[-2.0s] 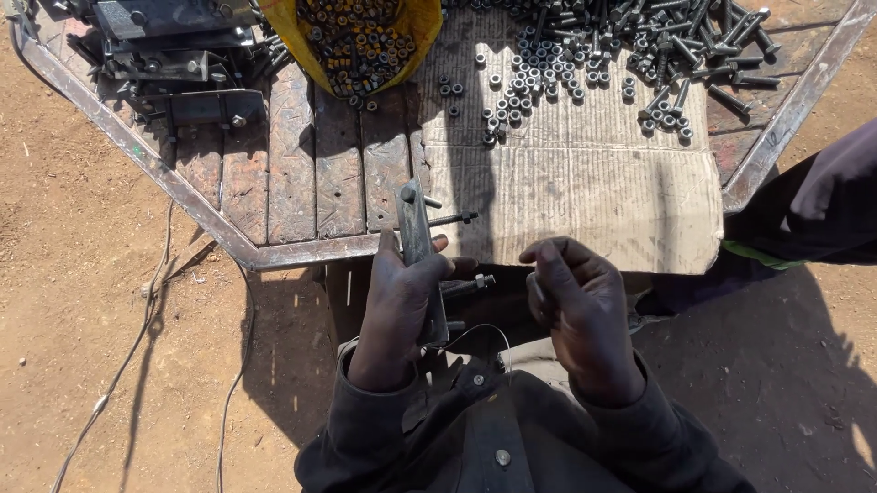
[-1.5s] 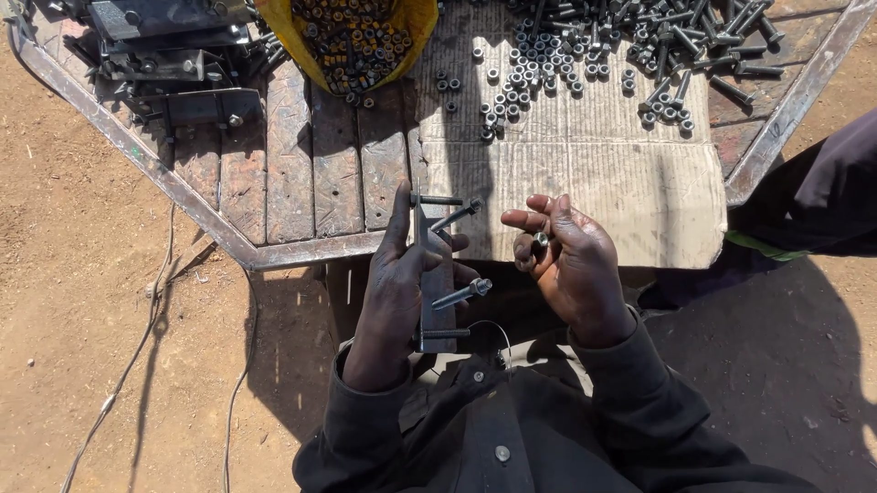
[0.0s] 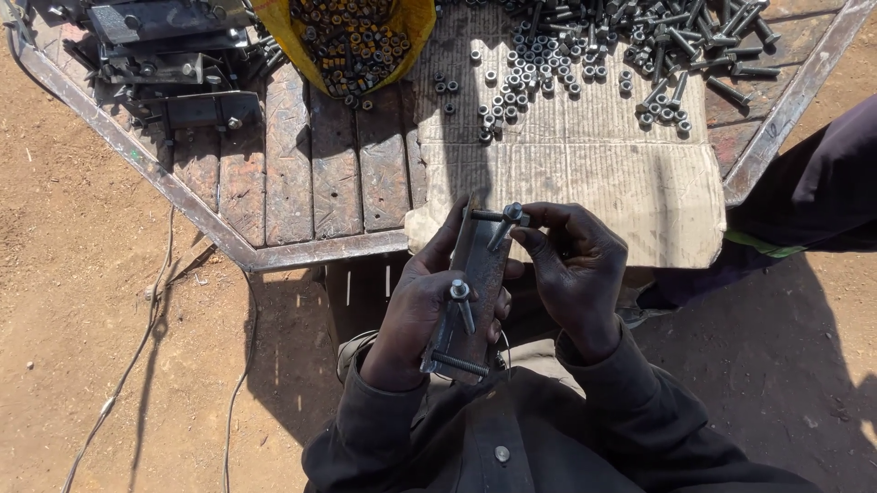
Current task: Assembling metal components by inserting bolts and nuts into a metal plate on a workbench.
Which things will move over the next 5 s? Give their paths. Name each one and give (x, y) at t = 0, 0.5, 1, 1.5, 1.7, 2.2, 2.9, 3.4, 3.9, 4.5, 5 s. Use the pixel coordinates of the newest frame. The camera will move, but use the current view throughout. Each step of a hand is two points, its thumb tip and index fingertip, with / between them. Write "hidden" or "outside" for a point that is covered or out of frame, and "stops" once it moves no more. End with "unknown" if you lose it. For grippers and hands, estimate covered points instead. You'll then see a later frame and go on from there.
steel angle bracket with bolts: (474, 294) (480, 300) (471, 300) (476, 302) (474, 303) (478, 302) (466, 298) (464, 302) (466, 299) (453, 289) (439, 273)
small hex nut: hidden hidden (529, 224) (538, 226) (535, 223) (541, 225) (524, 218) (519, 222) (516, 220) (489, 208) (446, 192)
small hex nut: hidden hidden hidden hidden hidden hidden hidden hidden hidden (560, 204) (486, 311)
left hand: (478, 294)/(476, 196) (493, 307)/(501, 202) (486, 298)/(497, 208) (487, 301)/(498, 211) (485, 300)/(495, 207) (489, 302)/(503, 208) (470, 306)/(497, 210) (467, 307)/(493, 212) (468, 307)/(495, 212) (463, 283)/(468, 207) (445, 264)/(414, 189)
right hand: (511, 224)/(525, 208) (539, 211)/(543, 260) (518, 233)/(532, 210) (524, 227)/(543, 220) (522, 228)/(538, 214) (579, 208)/(546, 236) (565, 215)/(541, 217) (564, 218)/(538, 230) (560, 210)/(531, 209) (573, 206)/(559, 181) (478, 322)/(483, 291)

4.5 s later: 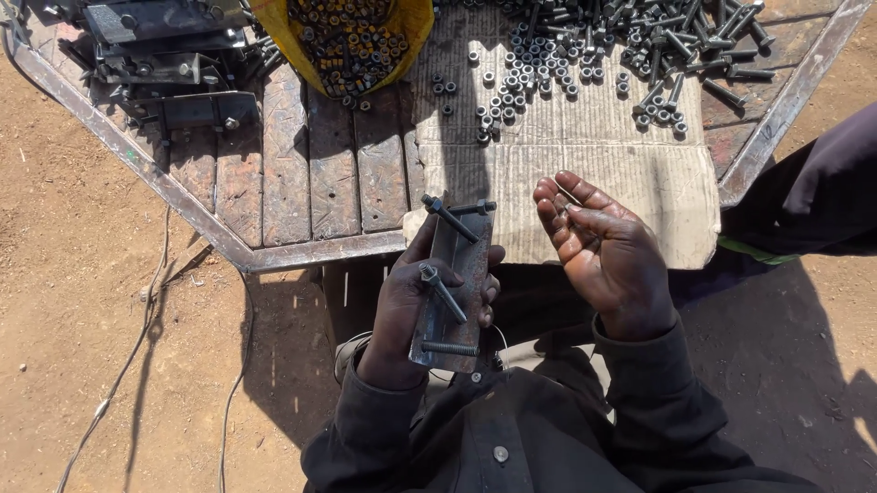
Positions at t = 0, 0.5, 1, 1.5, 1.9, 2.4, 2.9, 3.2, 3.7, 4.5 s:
steel angle bracket with bolts: (454, 288) (440, 271) (437, 272) (437, 273) (429, 266) (428, 270) (429, 269) (428, 267) (360, 247) (146, 71)
small hex nut: (489, 207) (447, 191) (443, 190) (438, 190) (428, 184) (427, 190) (427, 188) (427, 188) hidden hidden
small hex nut: (560, 203) (487, 310) (480, 317) (481, 317) (474, 314) (469, 315) (466, 316) (463, 316) (408, 270) hidden
left hand: (464, 282)/(469, 206) (446, 263)/(414, 187) (447, 264)/(403, 186) (437, 254)/(392, 181) (428, 236)/(386, 183) (434, 262)/(387, 189) (434, 260)/(384, 186) (437, 257)/(389, 187) (359, 224)/(298, 192) (200, 72)/(169, 70)
right hand: (574, 205)/(560, 180) (479, 321)/(483, 290) (465, 321)/(473, 315) (487, 307)/(489, 269) (470, 330)/(472, 255) (461, 329)/(467, 255) (457, 325)/(459, 256) (460, 312)/(457, 271) (490, 290)/(482, 277) (553, 147)/(561, 139)

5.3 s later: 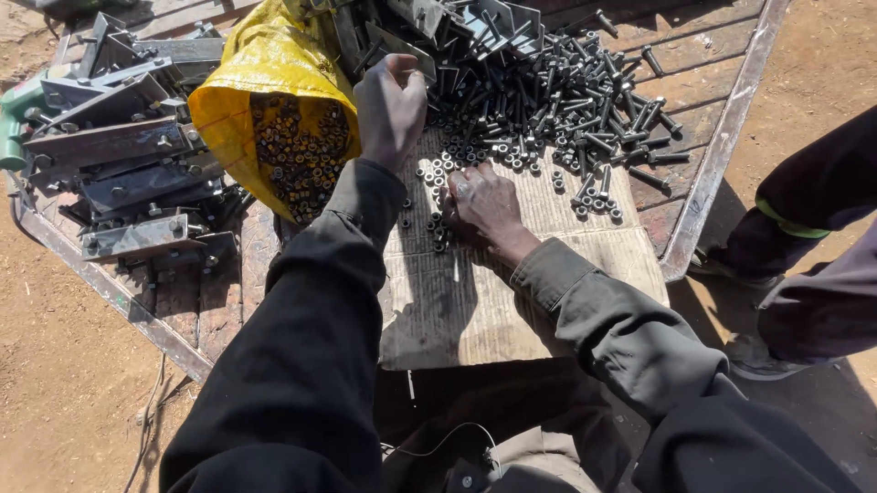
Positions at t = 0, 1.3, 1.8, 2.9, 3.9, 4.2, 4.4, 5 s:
steel angle bracket with bolts: (404, 52) (440, 30) (442, 238) (432, 397) (427, 382) (428, 382) stops
handful of hex nuts: hidden (494, 173) (501, 186) (518, 331) hidden hidden hidden hidden
left hand: (413, 73)/(415, 62) (421, 9)/outside (426, 189)/(441, 194) (394, 327)/(435, 309) (387, 315)/(435, 319) (386, 315)/(432, 322) (387, 317)/(434, 323) (390, 315)/(438, 326)
right hand: (450, 185)/(458, 181) (497, 131)/(494, 153) (499, 133)/(485, 148) (471, 322)/(473, 317) (500, 310)/(480, 338) (502, 312)/(477, 329) stops

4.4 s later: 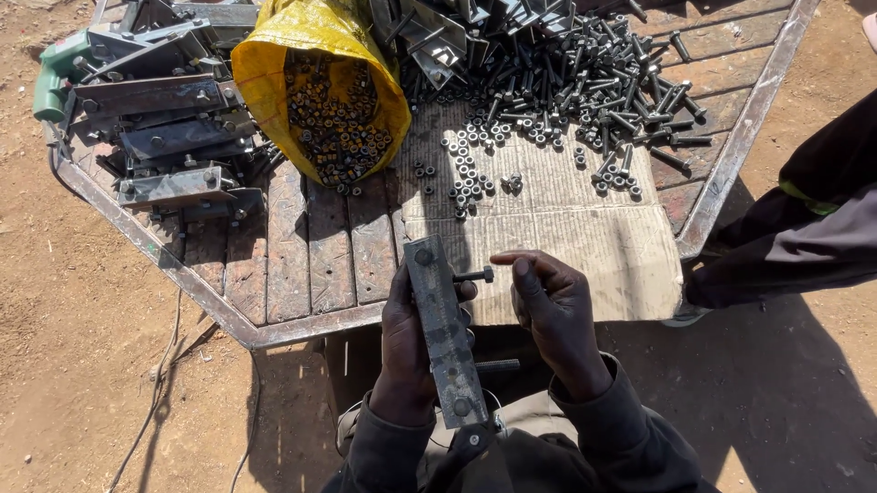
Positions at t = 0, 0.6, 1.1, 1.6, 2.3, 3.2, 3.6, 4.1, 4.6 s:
steel angle bracket with bolts: (445, 331) (449, 332) (447, 339) (442, 332) (436, 314) (406, 302) (403, 302) (401, 303) (410, 304)
handful of hex nuts: hidden hidden hidden hidden (535, 282) (510, 298) (511, 302) (511, 307) (518, 315)
small hex nut: (488, 274) (491, 276) (492, 283) (482, 276) hidden (420, 260) (416, 255) (414, 256) (423, 257)
left hand: (410, 266)/(454, 274) (413, 264)/(458, 276) (415, 267)/(459, 278) (410, 266)/(450, 278) (402, 268)/(434, 274) (410, 270)/(409, 285) (405, 270)/(405, 284) (408, 271)/(404, 285) (426, 273)/(419, 282)
right hand: (521, 263)/(495, 281) (523, 262)/(498, 277) (518, 266)/(493, 274) (499, 274)/(485, 283) (523, 248)/(509, 241) (477, 296)/(477, 285) (475, 301)/(473, 290) (466, 314)/(466, 297) (473, 315)/(473, 322)

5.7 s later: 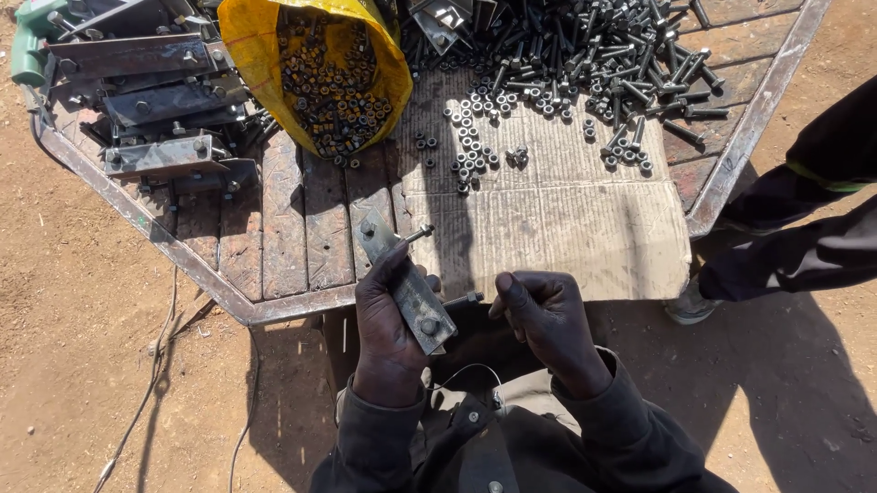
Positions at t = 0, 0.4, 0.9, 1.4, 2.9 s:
steel angle bracket with bolts: (404, 281) (405, 279) (417, 277) (442, 296) (467, 312)
handful of hex nuts: hidden hidden (550, 290) (529, 278) hidden
small hex nut: (426, 229) (419, 226) (461, 240) (478, 238) (456, 230)
small hex nut: (473, 297) (473, 291) (476, 305) (478, 318) (485, 341)
left hand: (411, 248)/(405, 263) (420, 248)/(405, 261) (448, 279)/(410, 249) (452, 277)/(423, 215) (476, 307)/(481, 235)
right hand: (499, 276)/(483, 297) (461, 315)/(455, 318) (530, 252)/(517, 250) (531, 233)/(508, 236) (548, 225)/(520, 238)

